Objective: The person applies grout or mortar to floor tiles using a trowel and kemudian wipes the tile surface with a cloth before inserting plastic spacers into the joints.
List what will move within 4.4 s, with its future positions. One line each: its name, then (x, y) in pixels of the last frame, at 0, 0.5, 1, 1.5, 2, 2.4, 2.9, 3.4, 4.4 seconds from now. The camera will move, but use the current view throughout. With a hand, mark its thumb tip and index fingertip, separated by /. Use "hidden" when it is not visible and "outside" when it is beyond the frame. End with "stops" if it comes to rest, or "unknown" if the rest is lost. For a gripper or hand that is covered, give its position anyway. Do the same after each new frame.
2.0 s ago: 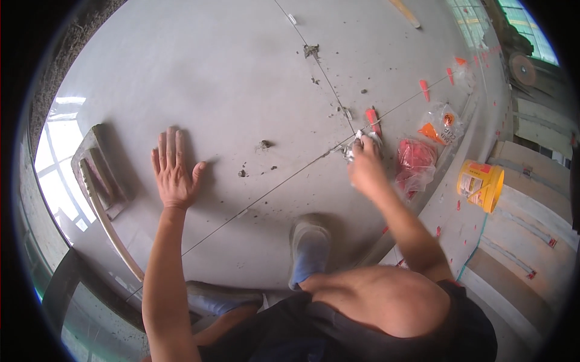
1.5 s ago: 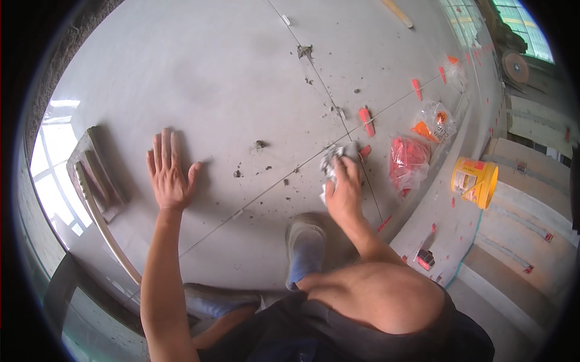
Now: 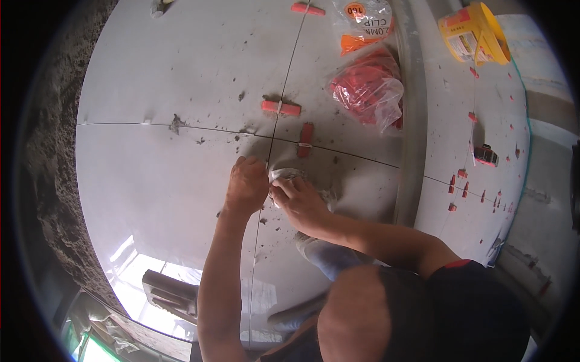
white wiping cloth: (295, 183) (294, 189) (262, 132) (272, 179) (271, 206) (178, 197) (181, 210) (205, 64) (171, 128)
left hand: (263, 172)/(263, 178) (265, 174)/(266, 174) (309, 184)/(281, 166) (320, 217)/(299, 197) (315, 251)/(309, 240) (314, 259)/(308, 247) (311, 259)/(307, 249) (219, 266)/(213, 261) (215, 261)/(196, 263)
right hand: (284, 197)/(275, 183) (293, 207)/(280, 195) (279, 142)/(268, 143) (270, 172)/(267, 177) (287, 216)/(275, 223) (198, 205)/(187, 213) (198, 217)/(188, 224) (198, 89)/(199, 64) (180, 143)/(170, 135)

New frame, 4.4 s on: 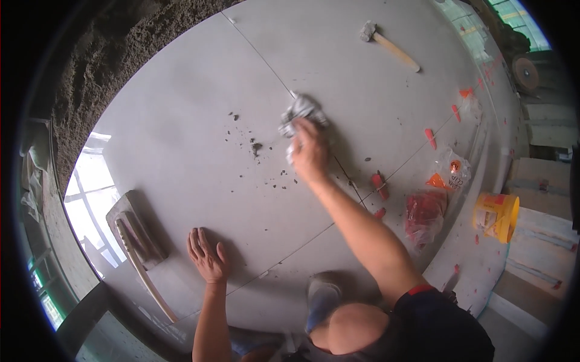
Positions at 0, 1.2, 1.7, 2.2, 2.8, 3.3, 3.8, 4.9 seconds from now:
white wiping cloth: (302, 120) (342, 143) (342, 143) (360, 156) (322, 147) (352, 109) (268, 162) (253, 121)
left hand: (216, 244)/(197, 230) (220, 243)/(200, 228) (220, 243)/(201, 228) (220, 245)/(200, 228) (219, 244)/(199, 228) (219, 246)/(199, 230) (219, 240)/(198, 226) (167, 169)/(149, 175)
right hand: (297, 137)/(296, 124) (349, 154)/(339, 150) (352, 155)/(341, 154) (369, 177)/(354, 176) (328, 162)/(315, 153) (355, 111)/(353, 97) (284, 172)/(282, 151) (229, 141)/(250, 119)

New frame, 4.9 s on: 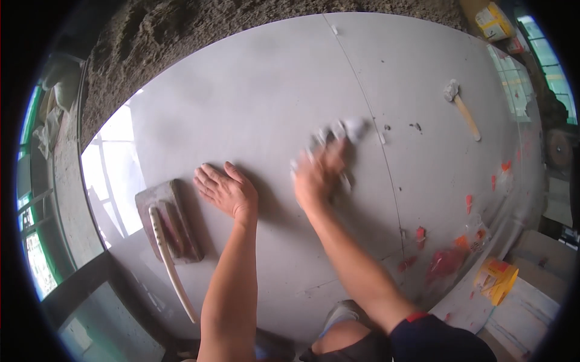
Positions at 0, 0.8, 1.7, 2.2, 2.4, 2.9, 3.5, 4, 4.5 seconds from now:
white wiping cloth: (333, 145) (426, 202) (399, 118) (384, 49) (383, 100) (270, 95) (331, 137) (357, 11) (334, 14)
left hand: (227, 164)/(202, 163) (226, 141)/(194, 142) (222, 148)/(192, 147) (223, 151)/(192, 149) (228, 150)/(197, 147) (230, 150)/(198, 148) (229, 150)/(198, 149) (225, 153)/(196, 153) unknown
right hand: (302, 155)/(330, 141) (416, 193)/(433, 196) (388, 135)/(382, 122) (384, 50)/(378, 37) (370, 104)/(358, 91) (268, 107)/(252, 101) (326, 149)/(307, 135) (357, 17)/(348, 0) (341, 23)/(326, 18)

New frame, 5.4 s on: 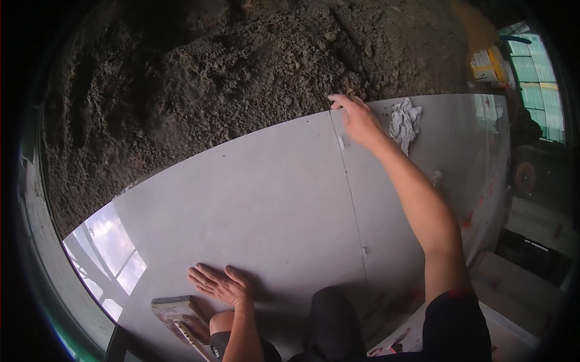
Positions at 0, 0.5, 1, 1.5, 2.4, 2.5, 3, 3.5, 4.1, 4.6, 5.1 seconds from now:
red plastic leveling wedge: hidden hidden hidden hidden hidden hidden hidden (391, 317) (327, 334) (328, 309) (369, 246)
red plastic leveling wedge: hidden hidden hidden hidden hidden hidden hidden (391, 315) (311, 336) (304, 297) (241, 256)
right hand: (346, 113)/(334, 99) (336, 112)/(323, 102) (364, 255)/(367, 257) (375, 322)/(378, 319) (388, 298)/(390, 296) (389, 301)/(391, 298) (388, 296)/(394, 294) (390, 320)/(392, 317) (330, 348)/(325, 343) (333, 318)/(335, 307) (374, 241)/(374, 242)

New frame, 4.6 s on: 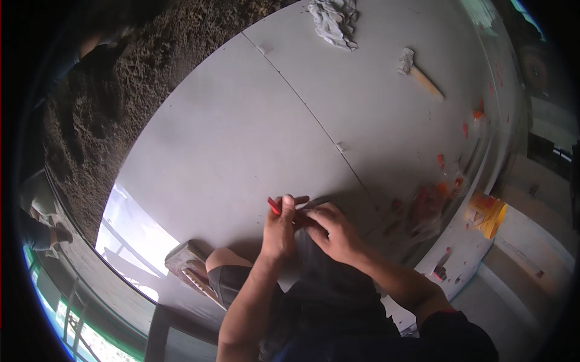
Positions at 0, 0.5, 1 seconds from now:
red plastic leveling wedge: (302, 215) (354, 144) (349, 148)
red plastic leveling wedge: (275, 206) (219, 185) (211, 190)
left hand: (285, 194)/(301, 199) (220, 186)/(219, 183) (205, 186)/(202, 184)
right hand: (312, 227)/(309, 211) (357, 137)/(360, 139) (352, 138)/(359, 139)

